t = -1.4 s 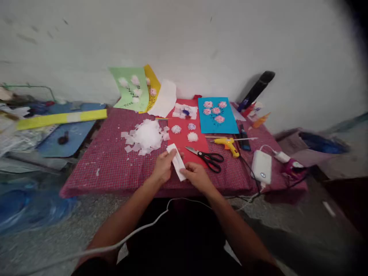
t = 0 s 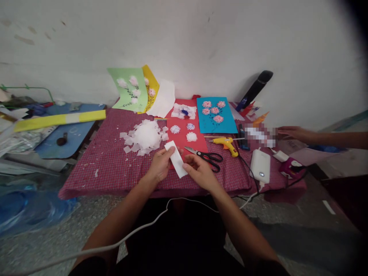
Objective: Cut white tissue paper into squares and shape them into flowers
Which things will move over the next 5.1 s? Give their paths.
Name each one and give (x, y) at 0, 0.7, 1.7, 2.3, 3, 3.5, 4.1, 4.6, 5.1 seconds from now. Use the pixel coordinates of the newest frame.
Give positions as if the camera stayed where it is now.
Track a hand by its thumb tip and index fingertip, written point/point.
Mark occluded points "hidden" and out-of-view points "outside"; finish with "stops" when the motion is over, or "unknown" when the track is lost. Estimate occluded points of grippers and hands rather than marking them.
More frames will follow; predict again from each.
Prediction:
folded white tissue paper strip: (177, 159) (174, 160) (166, 146) (169, 144) (171, 146) (169, 143) (169, 144) (170, 143) (175, 147)
black-handled scissors: (205, 157) (202, 156) (196, 174) (195, 178) (194, 173) (192, 173) (195, 174) stops
left hand: (176, 147)/(177, 148) (178, 157)/(178, 156) (165, 140)/(167, 139) (166, 137)/(170, 135) (169, 142)/(173, 140) (175, 147)/(174, 144) (177, 151)/(176, 144) (178, 151)/(177, 142) (183, 159)/(183, 148)
right hand: (184, 165)/(184, 162) (213, 163)/(208, 155) (202, 187)/(195, 175) (205, 184)/(190, 180) (204, 174)/(190, 173) (201, 174)/(189, 172) (204, 180)/(191, 175) (201, 185)/(191, 179) (202, 182)/(191, 177)

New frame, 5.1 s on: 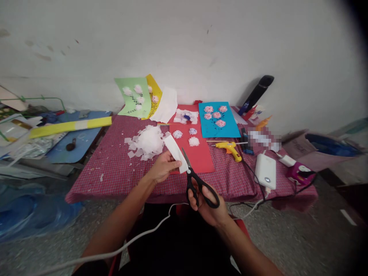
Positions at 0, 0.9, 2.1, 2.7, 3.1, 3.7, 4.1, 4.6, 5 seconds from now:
folded white tissue paper strip: (176, 153) (179, 157) (180, 162) (181, 166) (180, 166) (183, 172) (181, 170) (177, 162) (182, 164)
black-handled scissors: (195, 180) (195, 181) (195, 179) (195, 179) (194, 179) (194, 177) (200, 175) (214, 164) (215, 165)
left hand: (183, 164)/(183, 153) (182, 164)/(184, 155) (183, 163)/(184, 162) (184, 168)/(186, 167) (184, 168)/(186, 168) (185, 173)/(189, 173) (183, 171)/(185, 169) (179, 164)/(181, 163) (183, 165)/(185, 165)
right hand: (202, 187)/(192, 181) (200, 188)/(190, 182) (201, 187)/(191, 181) (202, 187)/(192, 181) (200, 188)/(191, 180) (199, 187)/(192, 180) (205, 185)/(199, 178) (221, 173)/(218, 164) (191, 169)/(192, 162)

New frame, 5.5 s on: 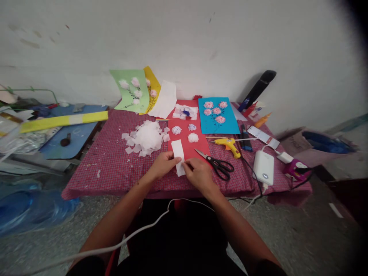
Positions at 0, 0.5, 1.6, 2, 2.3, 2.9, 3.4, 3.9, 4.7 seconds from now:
folded white tissue paper strip: (179, 157) (179, 158) (183, 160) (181, 158) (182, 162) (181, 162) (179, 161) (180, 165) (177, 159)
left hand: (182, 159)/(182, 161) (182, 159)/(182, 161) (185, 161)/(183, 158) (183, 165)/(182, 165) (184, 168)/(184, 164) (180, 160)/(182, 156) (182, 163)/(183, 157) (180, 160)/(180, 156) (176, 156)/(176, 154)
right hand: (185, 164)/(184, 165) (184, 163)/(183, 166) (188, 163)/(190, 164) (188, 168)/(189, 157) (188, 168)/(189, 162) (190, 161)/(192, 153) (182, 169)/(183, 163) (181, 171)/(184, 171) (215, 168)/(212, 164)

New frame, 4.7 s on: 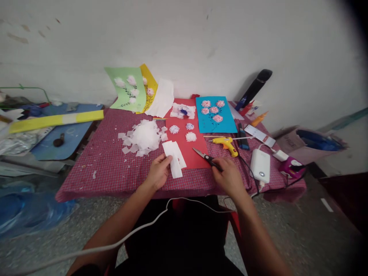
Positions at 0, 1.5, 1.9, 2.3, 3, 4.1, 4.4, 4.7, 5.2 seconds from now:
folded white tissue paper strip: (175, 159) (171, 149) (170, 149) (170, 148) (170, 148) (171, 152) stops
black-handled scissors: (209, 160) (195, 186) (193, 184) (191, 183) stops
left hand: (174, 156)/(173, 154) (167, 147)/(165, 143) (167, 146)/(166, 141) (175, 157)/(172, 142) (177, 160)/(173, 143) (180, 167)/(177, 148) (181, 169)/(179, 150) (174, 157)/(175, 153) (175, 159)/(175, 154)
right hand: (213, 167)/(211, 163) (205, 195)/(182, 184) (202, 191)/(181, 185) (194, 194)/(180, 183) (194, 194)/(184, 186) (196, 189)/(182, 183) (195, 189)/(183, 184) (195, 190)/(182, 184) (194, 192)/(183, 187)

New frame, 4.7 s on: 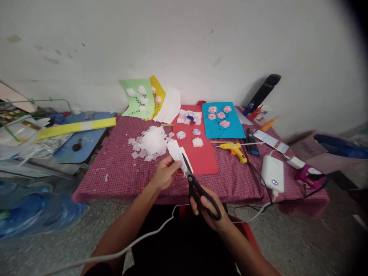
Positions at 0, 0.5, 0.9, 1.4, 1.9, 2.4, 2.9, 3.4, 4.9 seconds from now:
folded white tissue paper strip: (178, 156) (178, 159) (179, 161) (178, 162) (180, 166) (183, 171) (184, 171) (180, 164) (184, 159)
black-handled scissors: (197, 189) (196, 189) (197, 187) (197, 190) (197, 189) (198, 189) (197, 189) (220, 174) (228, 170)
left hand: (181, 163)/(182, 159) (182, 164)/(181, 159) (183, 170)/(185, 163) (182, 171)/(184, 165) (181, 165)/(181, 160) (185, 171)/(186, 167) (185, 173)/(186, 168) (178, 161)/(177, 158) (179, 162)/(179, 161)
right hand: (201, 196)/(189, 189) (201, 198)/(189, 193) (205, 196)/(190, 187) (202, 199)/(190, 193) (203, 199)/(191, 191) (204, 197)/(191, 191) (204, 198)/(191, 191) (220, 183)/(219, 172) (187, 157)/(187, 159)

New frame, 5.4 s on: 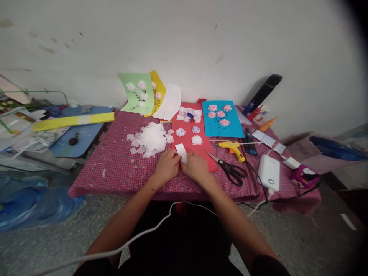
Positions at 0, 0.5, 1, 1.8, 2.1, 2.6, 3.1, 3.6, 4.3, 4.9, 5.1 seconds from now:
folded white tissue paper strip: (182, 153) (183, 151) (178, 153) (186, 163) (186, 164) (181, 165) (187, 165) (184, 166) (180, 167) (184, 162) (183, 158)
left hand: (177, 162)/(182, 160) (177, 156)/(178, 157) (181, 153)/(177, 143) (190, 169)/(188, 167) (188, 167)/(189, 169) (185, 160)/(186, 160) (190, 168)/(190, 166) (187, 163)/(189, 161) (184, 158)/(185, 155) (184, 163)/(185, 159) (184, 157)/(185, 157)
right hand: (182, 161)/(188, 158) (188, 158)/(188, 159) (181, 167)/(181, 163) (192, 155)/(192, 155) (189, 161)/(191, 159) (187, 169)/(180, 163) (193, 159)/(190, 158) (191, 162)/(189, 162) (189, 168)/(180, 165) (191, 158)/(191, 162) (188, 154)/(190, 155)

